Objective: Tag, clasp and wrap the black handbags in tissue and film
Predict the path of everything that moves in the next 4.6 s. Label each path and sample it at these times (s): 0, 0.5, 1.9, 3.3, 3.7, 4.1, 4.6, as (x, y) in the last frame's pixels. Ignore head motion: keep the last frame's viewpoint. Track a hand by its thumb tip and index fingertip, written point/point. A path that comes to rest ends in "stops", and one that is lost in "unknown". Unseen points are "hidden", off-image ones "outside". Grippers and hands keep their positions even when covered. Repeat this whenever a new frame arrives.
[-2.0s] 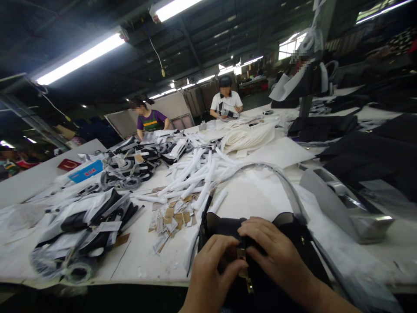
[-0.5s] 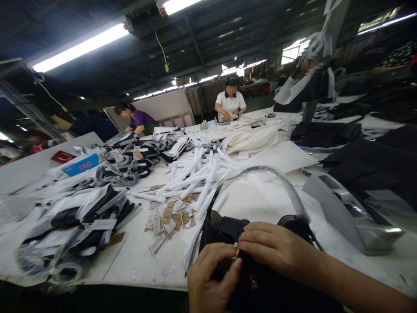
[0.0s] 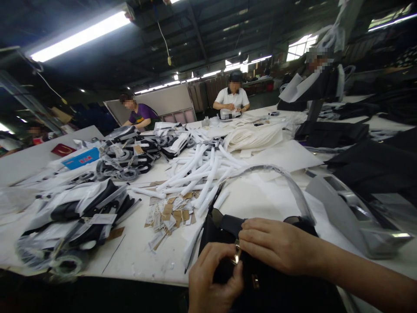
black handbag with gold clasp: (259, 268) (256, 269) (254, 268) (252, 239) (256, 231) (260, 231) (264, 252)
left hand: (234, 260)/(238, 256) (230, 262)/(235, 260) (230, 268)/(231, 260) unknown
right hand: (249, 252)/(239, 254) (238, 248)/(235, 250) (235, 252)/(229, 253) (247, 238)/(234, 232) (249, 234)/(234, 228) (248, 233)/(237, 227) (258, 258)/(247, 258)

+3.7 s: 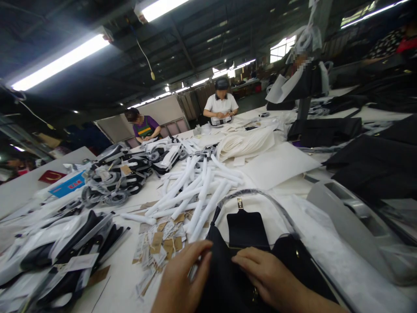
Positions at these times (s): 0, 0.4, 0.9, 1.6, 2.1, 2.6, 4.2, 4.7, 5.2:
black handbag with gold clasp: (255, 268) (262, 262) (266, 311) outside outside outside outside outside (265, 312)
left hand: (211, 260)/(212, 250) (246, 217)/(241, 207) (247, 288)/(253, 299) outside (243, 310)/outside outside (238, 306)/outside (228, 303)/(226, 299) unknown
right hand: (248, 269)/(230, 263) (247, 270)/(233, 262) outside outside outside outside outside outside (250, 293)/(246, 299)

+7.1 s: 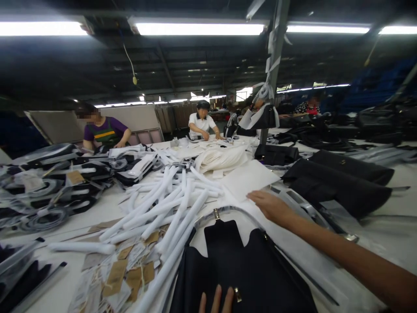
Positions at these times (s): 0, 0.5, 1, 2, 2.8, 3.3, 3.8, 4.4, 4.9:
black handbag with gold clasp: hidden hidden (237, 285) (237, 288) (237, 288) (237, 288) (237, 288) (237, 288) (229, 266)
translucent white tissue sheet: (248, 180) (247, 180) (232, 279) (240, 284) (241, 285) (240, 285) (236, 286) (236, 289) (229, 266)
right hand: (255, 207)/(246, 203) (249, 175)/(249, 171) outside/(228, 308) outside/(225, 311) (253, 298)/(238, 294) (256, 296)/(238, 288) (256, 286)/(231, 269) (253, 300)/(232, 274) (241, 247)/(235, 244)

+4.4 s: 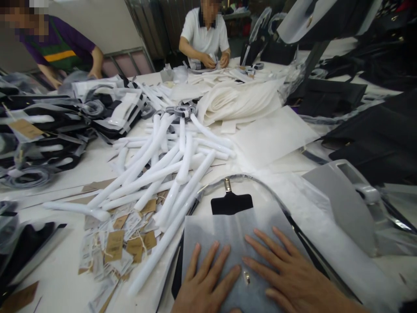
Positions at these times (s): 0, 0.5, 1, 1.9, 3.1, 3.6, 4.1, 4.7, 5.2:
black handbag with gold clasp: (242, 261) (239, 248) (237, 246) (240, 260) (236, 214) stops
translucent white tissue sheet: (242, 261) (234, 232) (234, 237) (238, 258) (254, 290) stops
white rectangular foam pad: hidden hidden hidden hidden hidden hidden (230, 168) (224, 184) (240, 284)
left hand: (237, 304)/(241, 268) (219, 244)/(214, 224) (218, 239)/(219, 238) (233, 275)/(242, 248) unknown
right hand: (263, 284)/(243, 261) (258, 237)/(248, 226) (257, 231)/(246, 225) (258, 278)/(242, 238) (242, 146)/(241, 137) (220, 130)/(222, 124) (269, 189)/(257, 179) (247, 203)/(232, 186) (268, 311)/(242, 275)

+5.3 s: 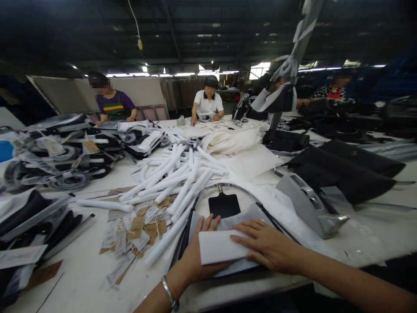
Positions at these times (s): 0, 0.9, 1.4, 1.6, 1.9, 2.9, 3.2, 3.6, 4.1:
black handbag with gold clasp: (233, 239) (233, 239) (233, 239) (229, 244) (233, 243) (228, 233) (225, 233) (220, 234) (222, 236)
white rectangular foam pad: (230, 245) (233, 246) (232, 247) (236, 246) (237, 244) (235, 240) (239, 238) (234, 240) (238, 244)
long white wrapping strip: hidden hidden hidden hidden hidden (234, 218) (263, 312) (276, 274) hidden
left hand: (231, 263)/(229, 227) (235, 267)/(244, 244) (239, 281)/(244, 246) (241, 280)/(244, 246) (236, 263)/(241, 244) (224, 256)/(239, 242) (230, 260)/(244, 243) (232, 275)/(242, 243) (225, 262)/(243, 246)
right hand: (248, 260)/(231, 238) (249, 260)/(238, 236) (253, 254)/(246, 249) (266, 289)/(269, 297) (261, 264)/(263, 277) (272, 215)/(263, 205) (310, 293)/(295, 286) (273, 274)/(258, 267) (272, 260)/(257, 247)

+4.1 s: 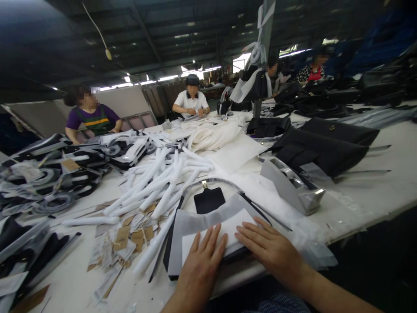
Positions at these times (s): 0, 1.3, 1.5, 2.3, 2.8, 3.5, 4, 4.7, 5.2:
black handbag with gold clasp: (219, 231) (210, 235) (204, 229) (205, 224) (216, 230) (219, 234) stops
white rectangular foam pad: (219, 236) (203, 237) (192, 237) (186, 233) (215, 236) (214, 241) (214, 241) (225, 184) (246, 152)
left hand: (210, 256)/(226, 237) (221, 252)/(222, 227) (205, 244)/(209, 221) (197, 243)/(207, 215) (230, 247)/(238, 234) (231, 247)/(236, 234) (234, 252)/(240, 240) (239, 250)/(241, 242) unknown
right hand: (250, 245)/(235, 236) (263, 267)/(265, 270) (254, 247)/(252, 248) (247, 254)/(240, 247) (223, 187)/(223, 191) (218, 210)/(209, 200) (238, 251)/(218, 222) (241, 191)/(228, 183) (225, 228)/(215, 207)

